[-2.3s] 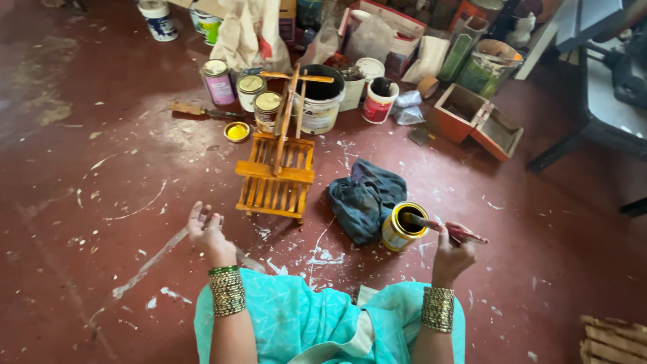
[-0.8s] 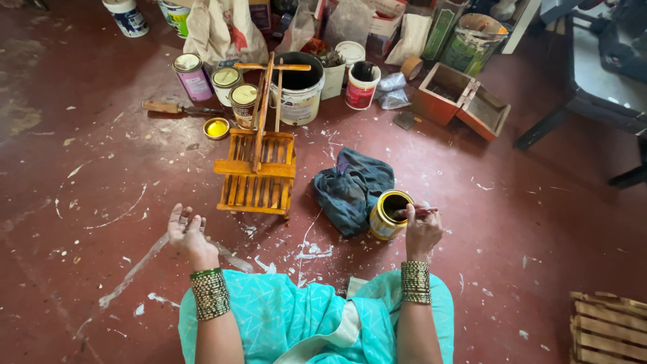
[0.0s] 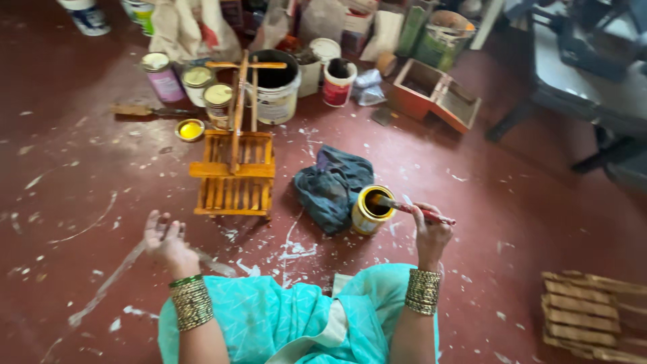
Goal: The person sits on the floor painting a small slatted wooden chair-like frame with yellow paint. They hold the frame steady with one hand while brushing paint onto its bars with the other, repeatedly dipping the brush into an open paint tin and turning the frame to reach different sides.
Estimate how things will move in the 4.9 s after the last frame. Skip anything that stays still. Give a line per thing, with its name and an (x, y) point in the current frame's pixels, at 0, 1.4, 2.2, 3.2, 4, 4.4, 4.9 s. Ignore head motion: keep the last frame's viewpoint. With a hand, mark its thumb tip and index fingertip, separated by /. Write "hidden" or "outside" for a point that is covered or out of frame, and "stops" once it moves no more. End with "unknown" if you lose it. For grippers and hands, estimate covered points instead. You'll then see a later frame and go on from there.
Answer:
red-handled paintbrush: (412, 210) (430, 214) (437, 217) (430, 223) (437, 219) (441, 222) (398, 183)
left hand: (176, 223)/(155, 213) (176, 221)/(157, 211) (178, 220)/(157, 210) (179, 219)/(160, 208) (180, 220)/(161, 208) (183, 218)/(166, 208) (199, 217)/(180, 205)
right hand: (415, 208)/(419, 205) (442, 213)/(440, 210) (436, 223)/(436, 215) (449, 225)/(447, 218) (445, 221)/(446, 216) (452, 222)/(451, 217) (403, 191)/(405, 182)

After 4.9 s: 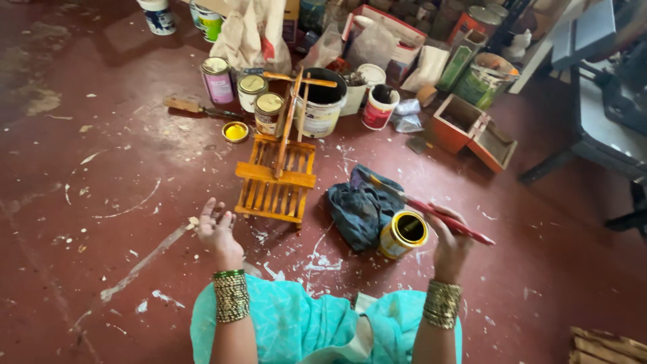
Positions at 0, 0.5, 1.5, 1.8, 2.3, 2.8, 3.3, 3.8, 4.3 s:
red-handled paintbrush: (429, 209) (347, 114) (333, 136) (337, 161) (334, 115) (341, 160) (353, 110) (336, 91) (335, 84)
left hand: (229, 213)/(213, 199) (257, 210)/(242, 196) (269, 215)/(255, 200) (269, 215)/(254, 199) (268, 216)/(253, 201) stops
right hand: (433, 218)/(436, 209) (346, 121)/(347, 108) (329, 139)/(327, 129) (336, 164)/(331, 154) (332, 119)/(328, 110) (342, 166)/(336, 156) (353, 116)/(353, 107) (335, 95)/(335, 84) (333, 88)/(331, 78)

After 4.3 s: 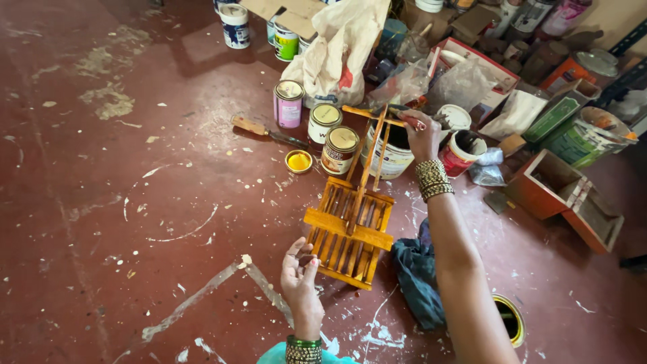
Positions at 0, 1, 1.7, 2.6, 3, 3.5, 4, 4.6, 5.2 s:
red-handled paintbrush: (408, 118) (430, 97) (433, 122) (434, 120) (437, 126) (447, 149) (458, 165) (438, 176) (432, 202)
left hand: (316, 259)/(303, 239) (316, 265)/(302, 245) (339, 283)/(327, 262) (339, 284)/(327, 263) (342, 283)/(330, 262) (340, 282)/(328, 260) (347, 286)/(350, 273) (376, 302)/(383, 293) (380, 319)/(384, 309)
right hand: (405, 123)/(405, 112) (433, 92)/(439, 87) (451, 113)/(454, 117) (446, 111)/(452, 114) (444, 123)/(449, 122) (447, 148)/(453, 148) (460, 165)/(467, 167) (447, 181)/(450, 181) (441, 206)/(444, 206)

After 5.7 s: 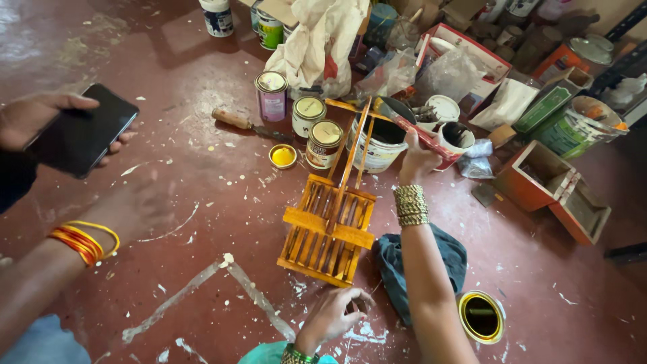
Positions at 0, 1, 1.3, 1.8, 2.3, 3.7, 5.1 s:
red-handled paintbrush: (417, 132) (389, 181) (379, 183) (387, 216) (383, 230) (408, 140) (361, 155)
left hand: (366, 317)/(369, 304) (346, 314)/(355, 301) (341, 313)/(351, 302) (340, 312)/(348, 302) (344, 313)/(349, 301) (378, 315)/(383, 300) (398, 309)/(405, 294)
right hand: (411, 129)/(419, 129) (387, 182)/(392, 181) (375, 177)/(383, 176) (381, 216)/(390, 211) (380, 231)/(384, 224) (410, 140)/(414, 136) (357, 174)/(358, 170)

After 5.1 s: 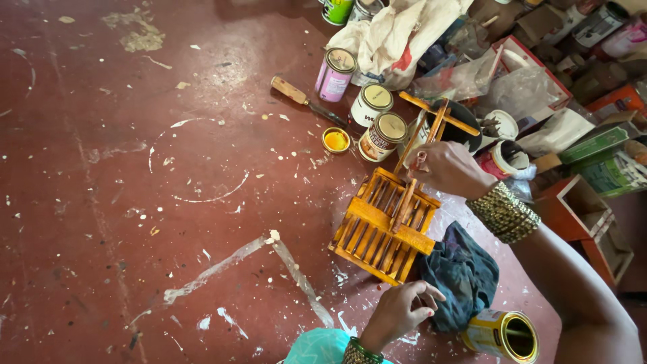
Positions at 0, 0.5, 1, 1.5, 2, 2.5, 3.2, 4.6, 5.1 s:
red-handled paintbrush: (421, 154) (468, 119) (444, 116) (429, 113) (429, 128) (434, 132) (452, 121) (480, 156) (484, 126)
left hand: (429, 312)/(439, 299) (426, 312)/(433, 298) (416, 311)/(425, 298) (414, 310)/(421, 300) (416, 313)/(425, 299) (415, 313)/(424, 300) (415, 312)/(423, 300) (399, 311)/(409, 297) (403, 308)/(413, 295)
right hand: (412, 172)/(413, 168) (463, 110)/(472, 118) (436, 106)/(447, 117) (418, 109)/(427, 110) (422, 117)/(432, 119) (427, 125)/(437, 128) (443, 115)/(455, 118) (488, 155)/(496, 159) (477, 123)/(488, 121)

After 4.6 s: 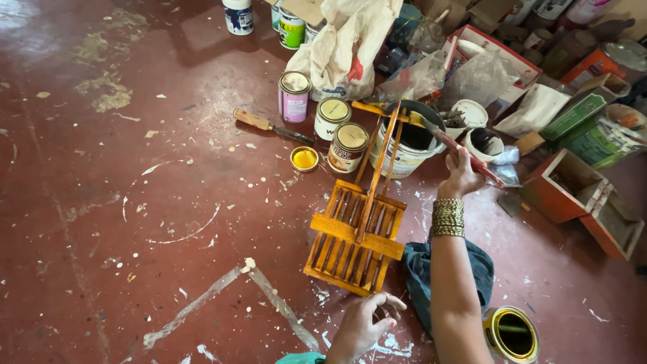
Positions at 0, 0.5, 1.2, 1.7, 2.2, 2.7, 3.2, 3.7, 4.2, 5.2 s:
red-handled paintbrush: (457, 150) (449, 121) (491, 146) (580, 346) (521, 327) (519, 323) stops
left hand: (393, 322)/(402, 306) (396, 319)/(404, 303) (388, 305)/(393, 293) (326, 254)/(310, 235) (320, 252)/(309, 231) (257, 240)/(266, 222) (279, 262)/(296, 247) (283, 259)/(306, 243) (286, 256)/(307, 243) (286, 258)/(298, 247)
right hand: (464, 147)/(474, 150) (441, 119)/(451, 115) (488, 142)/(503, 140) (587, 354)/(593, 357) (531, 331)/(532, 334) (533, 326)/(532, 329) (533, 326)/(530, 329) (533, 326)/(530, 329) (534, 326)/(531, 330) (541, 329)/(534, 321)

